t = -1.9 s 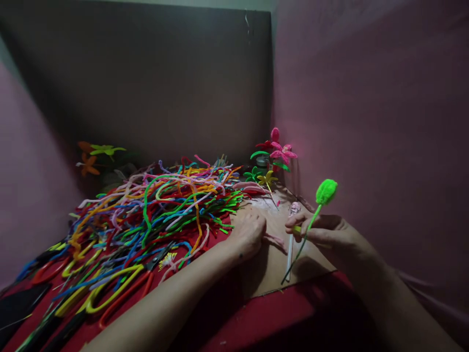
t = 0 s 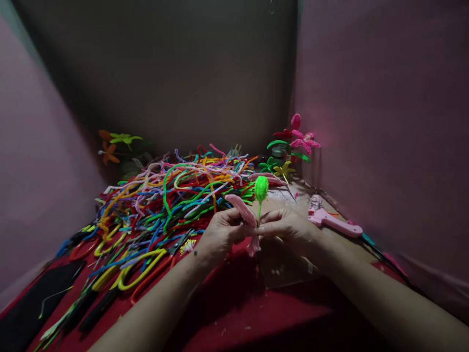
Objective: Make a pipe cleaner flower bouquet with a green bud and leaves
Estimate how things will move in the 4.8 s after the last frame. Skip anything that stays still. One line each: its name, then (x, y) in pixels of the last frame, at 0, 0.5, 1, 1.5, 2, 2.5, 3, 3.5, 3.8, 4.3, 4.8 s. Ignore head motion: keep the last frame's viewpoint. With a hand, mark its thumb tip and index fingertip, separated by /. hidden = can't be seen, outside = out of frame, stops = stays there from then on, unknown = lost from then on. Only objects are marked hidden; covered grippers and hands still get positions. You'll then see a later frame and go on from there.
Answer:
green pipe cleaner bud on a stem: (261, 191) (264, 181) (271, 187) (267, 183) (262, 184) (266, 181) (266, 184) (274, 188) (268, 182) (267, 186) (265, 184)
pink pipe cleaner leaf: (243, 209) (246, 191) (247, 193) (248, 194) (250, 192) (253, 193) (253, 195) (257, 192) (252, 199) (276, 200) (279, 205)
left hand: (262, 228)/(256, 225) (251, 223)/(250, 220) (248, 216)/(243, 216) (250, 217)/(247, 217) (251, 217)/(244, 217) (249, 218)/(244, 217) (250, 219)/(248, 221) (247, 220)/(249, 222) (247, 217)/(247, 218) (252, 226)/(251, 231) (253, 231)/(252, 237)
right hand: (256, 232)/(257, 233) (250, 215)/(252, 216) (247, 214)/(244, 217) (252, 213)/(249, 228) (251, 215)/(248, 228) (250, 215)/(244, 222) (249, 217)/(246, 223) (247, 220)/(243, 221) (249, 222)/(244, 217) (253, 224)/(247, 225) (251, 225)/(250, 229)

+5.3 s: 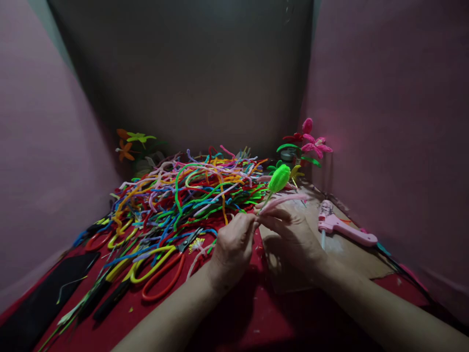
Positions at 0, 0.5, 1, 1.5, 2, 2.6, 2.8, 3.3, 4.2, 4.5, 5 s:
green pipe cleaner bud on a stem: (278, 180) (286, 177) (286, 172) (287, 177) (274, 179) (284, 182) (287, 182) (268, 177) (269, 178) (271, 177) (275, 179)
pink pipe cleaner leaf: (282, 199) (280, 198) (276, 194) (268, 184) (256, 183) (266, 185) (270, 185) (256, 196) (274, 193) stops
left hand: (259, 227)/(265, 228) (267, 228)/(264, 240) (261, 223)/(261, 236) (256, 217)/(257, 218) (248, 213)/(250, 220) (255, 215)/(257, 226) (255, 219)/(257, 213) (255, 215)/(253, 224) (254, 218)/(254, 227) stops
right hand: (260, 219)/(260, 218) (267, 224)/(263, 224) (262, 223)/(259, 221) (257, 211)/(254, 211) (250, 215)/(250, 209) (258, 215)/(254, 212) (255, 211)/(253, 206) (254, 214)/(247, 209) (255, 214)/(248, 210) (255, 218)/(248, 214) (257, 216)/(256, 214)

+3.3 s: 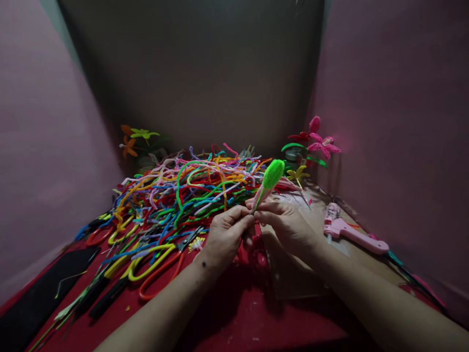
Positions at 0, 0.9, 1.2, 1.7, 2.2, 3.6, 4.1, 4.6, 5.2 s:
green pipe cleaner bud on a stem: (272, 176) (273, 177) (276, 177) (280, 178) (282, 177) (284, 180) (291, 187) (278, 175) (274, 173)
pink pipe cleaner leaf: (259, 196) (278, 193) (277, 192) (279, 193) (268, 188) (267, 186) (273, 192) (286, 189) (275, 187)
left hand: (257, 216)/(255, 225) (256, 219)/(256, 229) (257, 217)/(257, 229) (258, 218)/(256, 232) (253, 217)/(254, 225) (256, 214)/(257, 217) (253, 222)/(257, 224) (262, 223)/(266, 222) (256, 217)/(255, 229)
right hand: (256, 215)/(250, 209) (257, 214)/(251, 210) (257, 219)/(250, 214) (260, 217)/(259, 215) (256, 216)/(254, 215) (261, 213)/(257, 209) (256, 214)/(252, 212) (261, 221)/(251, 220) (255, 215)/(250, 209)

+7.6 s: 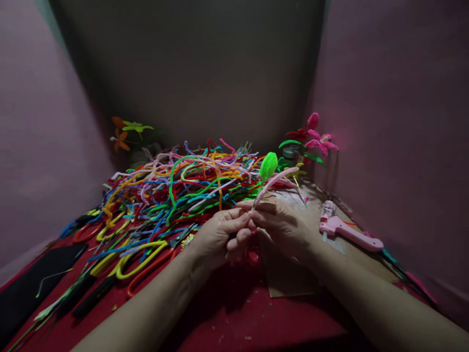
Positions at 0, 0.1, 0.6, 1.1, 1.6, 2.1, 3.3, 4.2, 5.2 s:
green pipe cleaner bud on a stem: (268, 167) (271, 169) (275, 173) (276, 176) (285, 180) (277, 170) (272, 168) (281, 176) (268, 166)
pink pipe cleaner leaf: (274, 180) (275, 181) (275, 187) (263, 179) (266, 187) (274, 188) (276, 184) (264, 183) (272, 179)

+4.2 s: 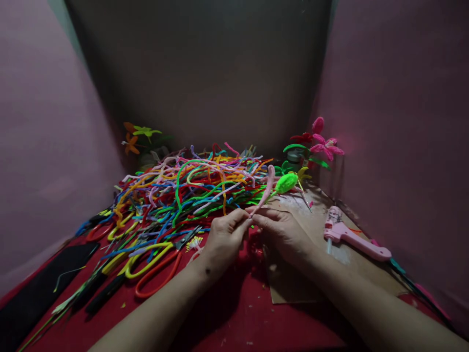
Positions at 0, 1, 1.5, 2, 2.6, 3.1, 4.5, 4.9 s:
green pipe cleaner bud on a stem: (285, 183) (272, 172) (279, 176) (284, 173) (289, 178) (291, 182) (247, 167) (242, 183)
pink pipe cleaner leaf: (267, 189) (276, 186) (275, 190) (271, 183) (272, 189) (273, 191) (250, 189) (234, 195)
left hand: (253, 220)/(253, 231) (255, 219)/(254, 231) (252, 225)/(255, 230) (257, 222)/(254, 233) (260, 222)/(258, 230) (256, 225)/(255, 223) (257, 224)/(254, 220) (254, 228)/(250, 231)
right hand: (254, 217)/(249, 215) (255, 217)/(246, 211) (252, 218)/(250, 218) (257, 221)/(254, 221) (257, 218)/(253, 214) (256, 217)/(254, 215) (250, 229)/(244, 234) (247, 237)/(240, 242)

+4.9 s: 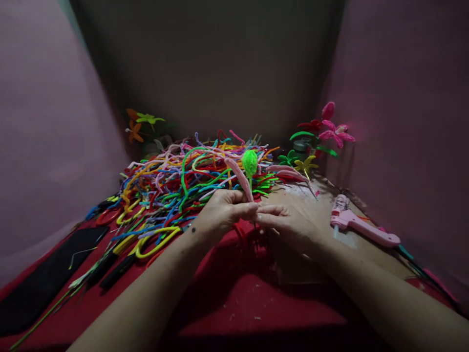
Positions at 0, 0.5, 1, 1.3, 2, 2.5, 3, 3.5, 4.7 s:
green pipe cleaner bud on a stem: (250, 165) (254, 162) (243, 166) (250, 161) (242, 163) (245, 169) (246, 161) (239, 163) (264, 175)
pink pipe cleaner leaf: (241, 178) (262, 176) (239, 176) (245, 173) (256, 172) (237, 177) (241, 178) (252, 174) (255, 185)
left hand: (262, 209)/(258, 213) (264, 210)/(256, 213) (260, 207)/(255, 216) (260, 204)/(254, 210) (260, 208)/(253, 215) (259, 207)/(262, 208) (262, 207)/(253, 211) (257, 207)/(261, 207) (266, 215)/(270, 216)
right hand: (255, 218)/(247, 224) (254, 218)/(248, 229) (253, 225)/(243, 231) (253, 220)/(243, 229) (253, 220)/(243, 230) (257, 225)/(242, 242) (254, 218)/(244, 234) (256, 228)/(243, 233) (267, 230)/(262, 239)

